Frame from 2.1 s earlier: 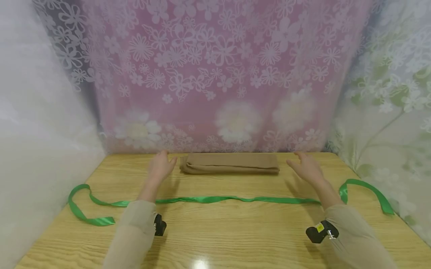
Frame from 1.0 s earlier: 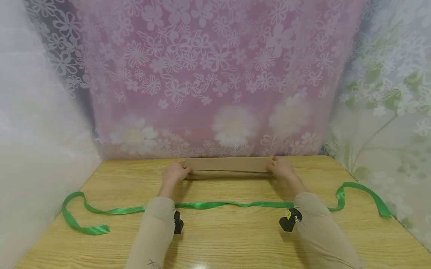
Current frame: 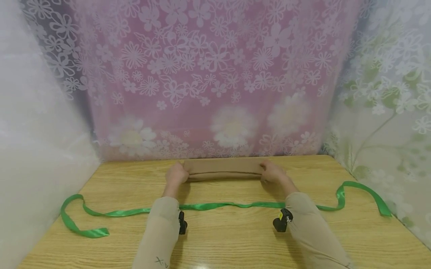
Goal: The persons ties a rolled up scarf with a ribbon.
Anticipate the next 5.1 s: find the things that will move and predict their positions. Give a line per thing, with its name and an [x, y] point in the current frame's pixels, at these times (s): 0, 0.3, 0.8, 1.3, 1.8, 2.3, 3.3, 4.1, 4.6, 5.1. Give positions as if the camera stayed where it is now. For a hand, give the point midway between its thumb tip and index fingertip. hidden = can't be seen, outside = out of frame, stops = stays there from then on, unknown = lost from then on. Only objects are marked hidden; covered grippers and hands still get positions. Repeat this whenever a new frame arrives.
rolled tan scarf: [224, 169] [224, 170] [227, 171] [228, 172] [229, 175] [230, 179] [235, 183] [236, 191] [234, 193] [231, 199]
left hand: [188, 170] [187, 169] [187, 169] [186, 168] [187, 164] [188, 162] [197, 159] [206, 157] [212, 154] [218, 152]
right hand: [266, 170] [267, 172] [270, 165] [273, 163] [274, 164] [273, 166] [280, 170] [273, 176] [263, 186] [250, 209]

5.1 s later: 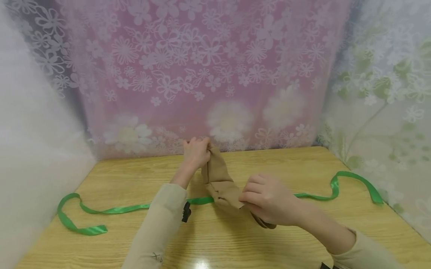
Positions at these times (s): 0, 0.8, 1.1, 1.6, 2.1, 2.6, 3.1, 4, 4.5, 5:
rolled tan scarf: [227, 193] [223, 200] [224, 200] [223, 201] [224, 201] [222, 201] stops
left hand: [213, 147] [220, 148] [222, 147] [219, 144] [221, 142] [218, 149] [215, 157] [213, 163] [208, 165] [195, 171]
right hand: [245, 202] [229, 239] [225, 247] [223, 255] [225, 252] [220, 252] [220, 256] [224, 256] [225, 259] [233, 236]

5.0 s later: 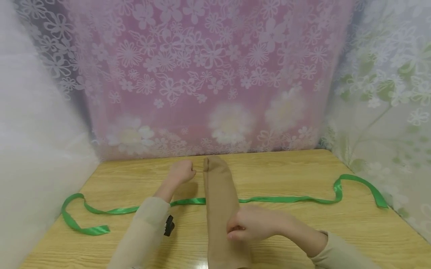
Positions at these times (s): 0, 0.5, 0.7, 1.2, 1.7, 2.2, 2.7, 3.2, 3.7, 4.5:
left hand: [197, 173] [190, 179] [190, 182] [192, 190] [192, 198] [191, 204] [187, 204] [186, 202] [188, 198] [189, 199]
right hand: [234, 238] [247, 209] [253, 202] [262, 193] [271, 198] [275, 203] [280, 203] [283, 200] [279, 195] [281, 186]

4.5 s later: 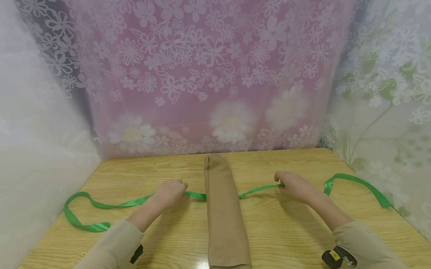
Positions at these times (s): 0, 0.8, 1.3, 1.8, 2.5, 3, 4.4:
left hand: [189, 197] [187, 196] [181, 195] [171, 190] [164, 190] [160, 187] [168, 175]
right hand: [281, 185] [286, 186] [291, 186] [297, 185] [301, 184] [299, 177] [293, 166]

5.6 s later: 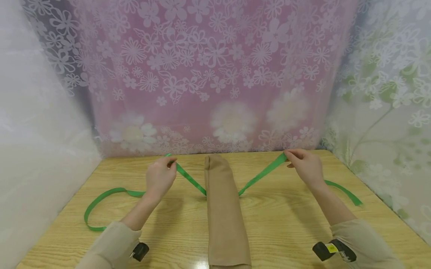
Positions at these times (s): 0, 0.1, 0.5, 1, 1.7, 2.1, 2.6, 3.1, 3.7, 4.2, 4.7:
green satin ribbon: [203, 192] [203, 192] [204, 191] [204, 190] [203, 192] [204, 191] [204, 191] [205, 190] [205, 190] [225, 175] [226, 173]
left hand: [181, 162] [182, 160] [187, 158] [194, 157] [200, 155] [205, 155] [213, 157] [219, 158] [222, 161] [227, 160] [234, 160]
right hand: [288, 151] [286, 150] [281, 150] [274, 152] [264, 152] [256, 155] [249, 160] [245, 162] [235, 168] [231, 168] [229, 168]

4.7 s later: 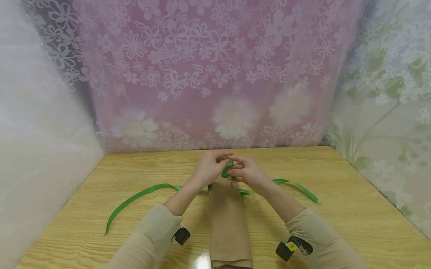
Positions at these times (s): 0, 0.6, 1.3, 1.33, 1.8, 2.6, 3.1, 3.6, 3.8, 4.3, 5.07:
green satin ribbon: [228, 170] [230, 167] [231, 170] [231, 170] [232, 169] [229, 171] [227, 172] [226, 175] [226, 176] stops
left hand: [236, 156] [236, 157] [236, 161] [236, 161] [234, 161] [229, 163] [222, 165] [214, 170] [213, 173] [202, 175] [190, 180]
right hand: [231, 165] [233, 163] [233, 164] [233, 164] [235, 162] [243, 160] [245, 161] [252, 164] [254, 166] [261, 168] [274, 169]

